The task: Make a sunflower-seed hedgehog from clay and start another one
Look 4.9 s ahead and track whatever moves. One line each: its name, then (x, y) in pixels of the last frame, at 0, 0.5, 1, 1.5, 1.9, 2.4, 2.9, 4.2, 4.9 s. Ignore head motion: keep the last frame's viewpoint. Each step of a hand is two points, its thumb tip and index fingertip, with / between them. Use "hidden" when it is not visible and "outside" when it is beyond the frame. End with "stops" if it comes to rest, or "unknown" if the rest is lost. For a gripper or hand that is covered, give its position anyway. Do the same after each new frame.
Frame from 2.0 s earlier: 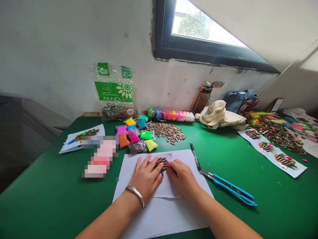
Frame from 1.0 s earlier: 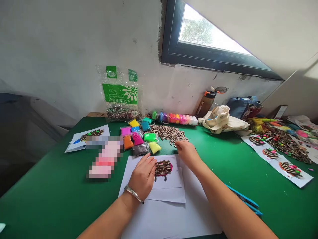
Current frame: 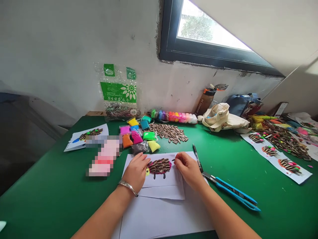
left hand: (145, 163)/(151, 160) (149, 162)/(153, 157) (156, 170)/(159, 161) (156, 172)/(160, 161) (157, 171)/(161, 162) (147, 164)/(151, 160) (145, 164)/(150, 162) (142, 163)/(149, 161) (143, 163)/(151, 160)
right hand: (177, 159)/(176, 162) (176, 161)/(173, 162) (176, 161)/(173, 163) (175, 160)/(171, 162) (173, 162)/(169, 164) (177, 159)/(173, 162) (167, 155)/(163, 159) (151, 160)/(151, 161) (150, 158)/(149, 158)

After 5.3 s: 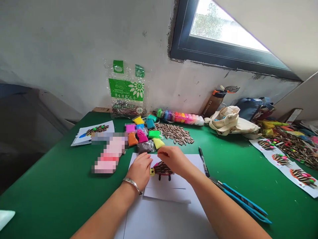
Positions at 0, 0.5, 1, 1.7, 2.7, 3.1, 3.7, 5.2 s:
left hand: (149, 162)/(155, 160) (151, 169)/(157, 167) (151, 170)/(158, 169) (152, 170)/(158, 168) (152, 168)/(158, 166) (151, 173)/(157, 169) (151, 174)/(159, 166) (154, 166)/(158, 162)
right hand: (161, 153)/(159, 158) (163, 159)/(160, 164) (160, 160)/(160, 163) (163, 160)/(160, 165) (162, 160)/(161, 164) (164, 165)/(163, 170) (186, 164)/(179, 163) (183, 168)/(179, 169)

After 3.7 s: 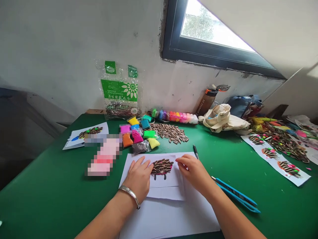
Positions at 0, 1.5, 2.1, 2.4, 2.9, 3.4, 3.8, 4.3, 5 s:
left hand: (146, 174)/(154, 166) (149, 166)/(153, 162) (156, 169)/(157, 161) (157, 173)/(157, 161) (156, 172)/(157, 161) (158, 172)/(158, 160) (164, 178)/(166, 161) (172, 184)/(171, 163) (167, 182)/(170, 163)
right hand: (180, 162)/(174, 162) (177, 167)/(173, 168) (175, 164)/(172, 167) (175, 165)/(173, 168) (178, 163)/(175, 167) (176, 163)/(172, 165) (176, 165)/(172, 166) (177, 164)/(171, 164) (175, 165)/(172, 167)

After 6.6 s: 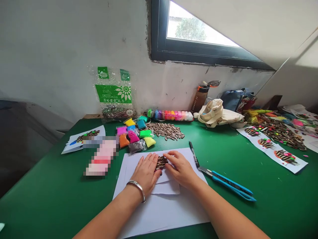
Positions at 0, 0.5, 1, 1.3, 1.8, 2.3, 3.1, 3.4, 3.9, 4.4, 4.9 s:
paper card with sunflower-seed clay hedgehog: (161, 163) (161, 163) (161, 163) (158, 168) (156, 167) (150, 167) (147, 163) stops
left hand: (159, 171)/(159, 157) (158, 169)/(159, 158) (159, 169)/(160, 158) (149, 159)/(150, 152) (147, 157)/(149, 155) (139, 169)/(148, 167) (140, 173)/(147, 169) (141, 174)/(147, 169) (142, 175)/(147, 171) (143, 171)/(148, 167) (143, 167)/(147, 167)
right hand: (167, 164)/(162, 156) (167, 165)/(162, 156) (167, 166)/(158, 159) (170, 162)/(165, 154) (169, 162)/(164, 157) (160, 162)/(158, 168) (156, 166)/(151, 169) (156, 167)/(151, 169) (166, 157)/(162, 157) (168, 156)/(163, 155) (165, 148)/(160, 149)

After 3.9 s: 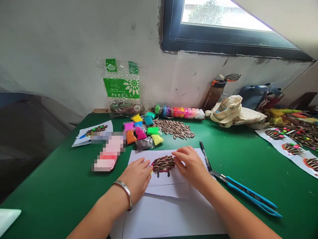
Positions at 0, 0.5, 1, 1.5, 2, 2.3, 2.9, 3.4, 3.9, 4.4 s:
bag of pale yellow clay: (157, 139) (157, 139) (157, 139) (155, 139) (162, 139) (159, 143) (149, 154) (150, 157) stops
left hand: (149, 173)/(154, 170) (151, 170)/(156, 166) (151, 165)/(154, 166) (151, 165)/(155, 165) (151, 159)/(155, 158) (150, 153)/(150, 149) (152, 155)/(153, 152) (154, 158)/(151, 163) (151, 158)/(152, 162) (153, 158)/(154, 160)
right hand: (176, 157)/(170, 156) (177, 156)/(172, 154) (174, 147)/(168, 148) (157, 143)/(159, 141) (165, 143)/(166, 140) (164, 150)/(166, 147) (156, 157)/(156, 156) (160, 154)/(157, 152) (159, 153)/(153, 151) (159, 155)/(156, 155)

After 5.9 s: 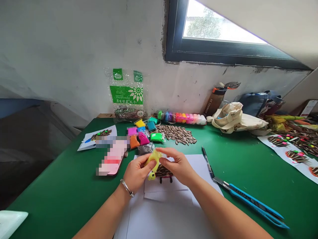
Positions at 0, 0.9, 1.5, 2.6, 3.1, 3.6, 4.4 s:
bag of pale yellow clay: (155, 161) (155, 162) (156, 162) (152, 153) stops
bag of bright green clay: (157, 137) (157, 137) (157, 137) (157, 137) (156, 134) (163, 160) (159, 163)
left hand: (157, 161)/(158, 155) (158, 162)/(159, 157) (157, 162)/(158, 157) (151, 165)/(157, 155) (153, 163)/(155, 150) (162, 169)/(158, 148) (160, 167)/(159, 151)
right hand: (160, 159)/(155, 151) (161, 159)/(159, 155) (163, 157)/(161, 155) (164, 135)/(167, 139) (164, 132)/(164, 134) (169, 154)/(169, 156) (167, 161)/(165, 162)

